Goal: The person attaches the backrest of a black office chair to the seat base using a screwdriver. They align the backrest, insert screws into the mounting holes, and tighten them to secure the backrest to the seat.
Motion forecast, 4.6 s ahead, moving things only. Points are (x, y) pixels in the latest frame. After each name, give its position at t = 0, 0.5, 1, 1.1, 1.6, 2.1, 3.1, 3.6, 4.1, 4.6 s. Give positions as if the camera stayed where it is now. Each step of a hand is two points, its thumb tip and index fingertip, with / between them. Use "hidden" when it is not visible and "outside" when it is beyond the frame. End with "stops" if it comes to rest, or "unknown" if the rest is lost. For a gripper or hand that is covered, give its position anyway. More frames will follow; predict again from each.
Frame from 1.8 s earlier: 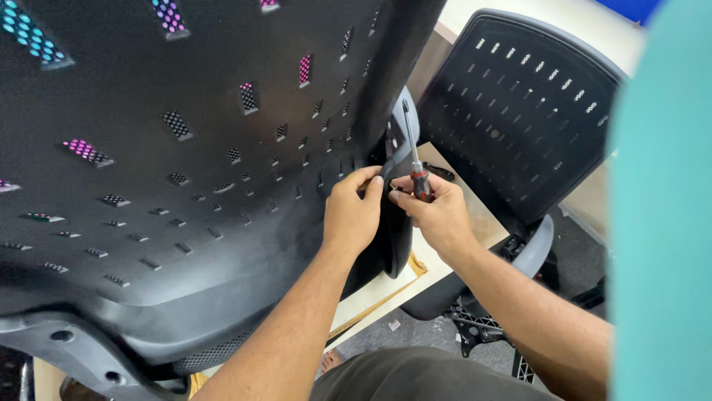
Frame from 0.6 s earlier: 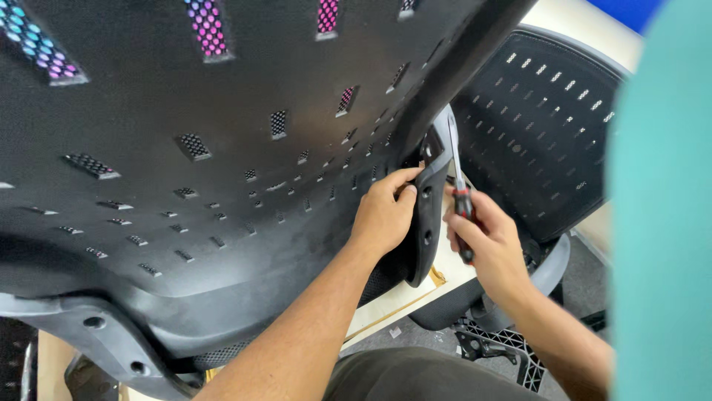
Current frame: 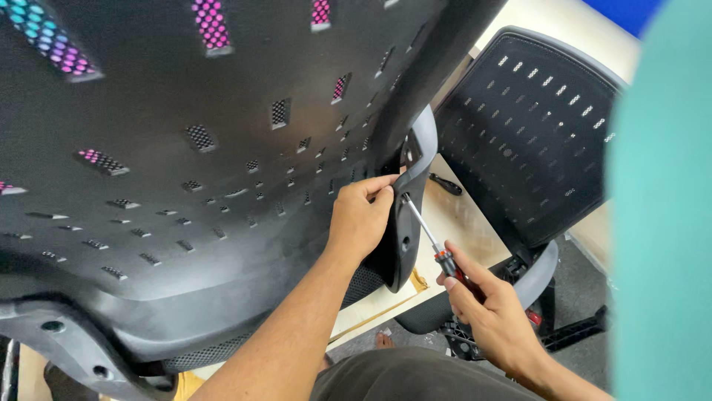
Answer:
red and black screwdriver: (441, 254) (437, 252) (440, 249) (445, 264) (446, 261) (434, 254) (430, 252) (432, 251) (424, 250) (427, 255)
left hand: (388, 188)/(396, 177) (390, 188)/(395, 176) (419, 224)/(415, 238) (444, 236)/(440, 264) (439, 229)/(448, 248) (432, 223)/(436, 244) (438, 220)/(429, 243) (428, 233)/(441, 232) (434, 232)/(440, 243) (434, 234)/(445, 250)
right hand: (451, 286)/(449, 246) (438, 285)/(443, 239) (456, 260)/(440, 241) (455, 262)/(444, 248) (397, 120)/(399, 81) (396, 127)/(394, 98) (399, 136)/(401, 111) (400, 139)/(401, 112) stops

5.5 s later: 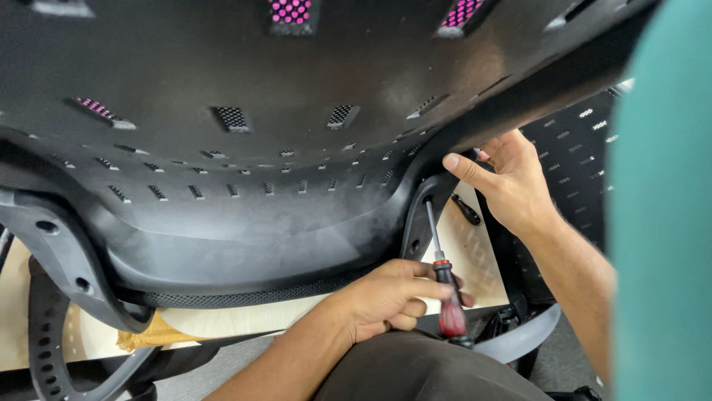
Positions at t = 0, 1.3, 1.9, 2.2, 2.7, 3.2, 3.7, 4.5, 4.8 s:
red and black screwdriver: (443, 273) (448, 270) (450, 274) (452, 270) (452, 271) (453, 274) (455, 271) (458, 273) (460, 274)
left hand: (456, 290)/(455, 292) (469, 284)/(459, 299) (457, 288)/(472, 287) (464, 280)/(469, 287) (459, 276)/(471, 280) (472, 272)/(475, 283) (476, 259)/(473, 283) (486, 238)/(479, 270) (479, 246)/(474, 269)

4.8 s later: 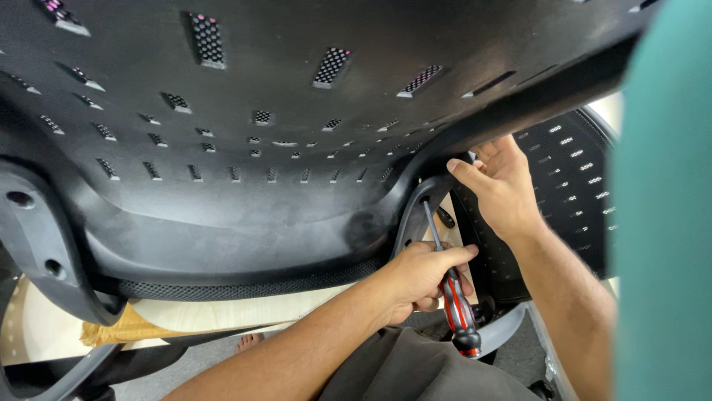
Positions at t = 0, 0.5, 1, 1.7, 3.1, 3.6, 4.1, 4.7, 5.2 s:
left hand: (470, 252)/(463, 275) (472, 258)/(473, 276) (471, 267)/(459, 289) (475, 258)/(470, 279) (471, 265)/(455, 276) (468, 271)/(463, 284) (464, 277)/(457, 287) (473, 269)/(450, 278) (469, 269)/(455, 284)
right hand: (453, 165)/(463, 127) (455, 156)/(465, 137) (454, 166)/(458, 156) (454, 166)/(463, 151) stops

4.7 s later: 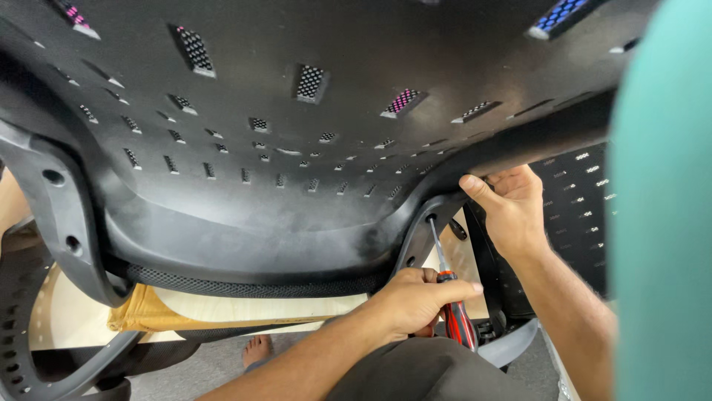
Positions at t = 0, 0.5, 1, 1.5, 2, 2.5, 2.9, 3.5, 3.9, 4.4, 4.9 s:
red and black screwdriver: (449, 287) (452, 289) (453, 292) (436, 284) (443, 273) (428, 272) (437, 270) (430, 266) (433, 265) (425, 264) (438, 263)
left hand: (476, 285)/(453, 292) (472, 284)/(458, 299) (476, 285)/(457, 306) (461, 285)/(439, 300) (412, 222)/(403, 205) (409, 219)/(401, 203) (412, 219)/(402, 204) (407, 214)/(399, 197) stops
right hand: (464, 180)/(472, 166) (462, 181)/(469, 166) (460, 182)/(471, 160) (443, 329)/(450, 280) (439, 289)/(450, 274) (420, 296)/(442, 273) (449, 280)/(431, 277) (426, 298)/(436, 277) (445, 283)/(446, 272) (427, 296)/(434, 271) (432, 285)/(450, 272)

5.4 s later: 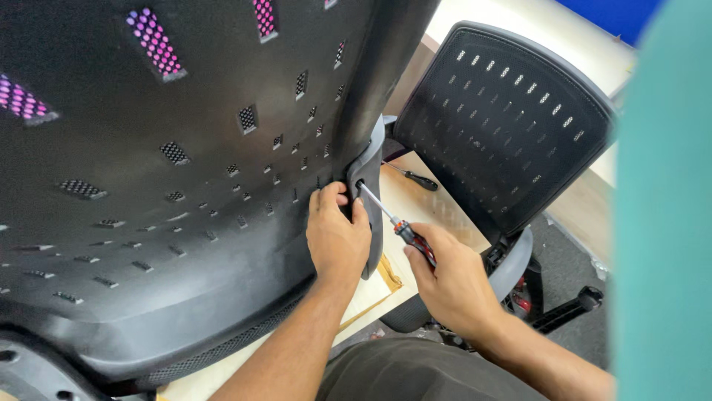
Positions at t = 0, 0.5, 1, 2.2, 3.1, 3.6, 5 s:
red and black screwdriver: (404, 231) (400, 229) (397, 231) (396, 224) (388, 238) (388, 230) (406, 240)
left hand: (357, 200)/(342, 189) (353, 200)/(340, 189) (352, 201)/(340, 189) (354, 207)/(337, 184) (377, 202)/(394, 225) (376, 194)/(394, 215) (408, 233)/(424, 240)
right hand: (406, 251)/(405, 245) (409, 236)/(400, 236) (400, 242)/(395, 240) (397, 243)/(400, 229) (402, 216)/(394, 221) (361, 153)/(355, 142) (368, 183)/(366, 153)

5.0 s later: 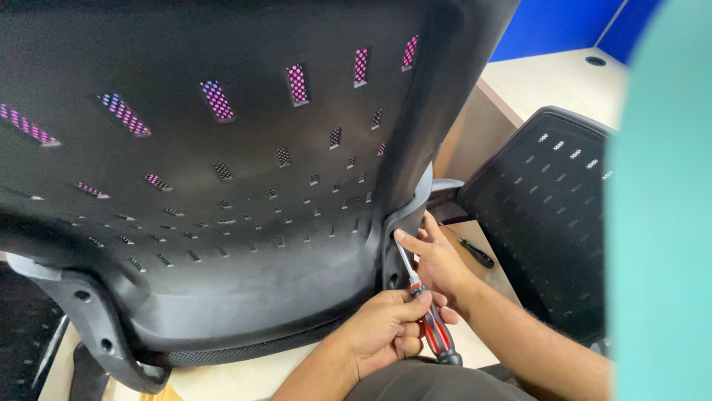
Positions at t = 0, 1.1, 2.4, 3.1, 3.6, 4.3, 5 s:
red and black screwdriver: (422, 299) (416, 301) (412, 301) (404, 303) (281, 313) (139, 347) (84, 362)
left hand: (425, 292)/(441, 303) (422, 288)/(424, 306) (417, 291)/(422, 308) (422, 296)/(415, 306) (283, 298)/(300, 314) (47, 244)/(95, 257) (57, 246)/(109, 259)
right hand: (400, 234)/(406, 206) (401, 235)/(408, 209) (400, 238)/(409, 215) (404, 235)/(411, 211) (302, 368)/(296, 314) (139, 386)/(152, 348) outside/(109, 332)

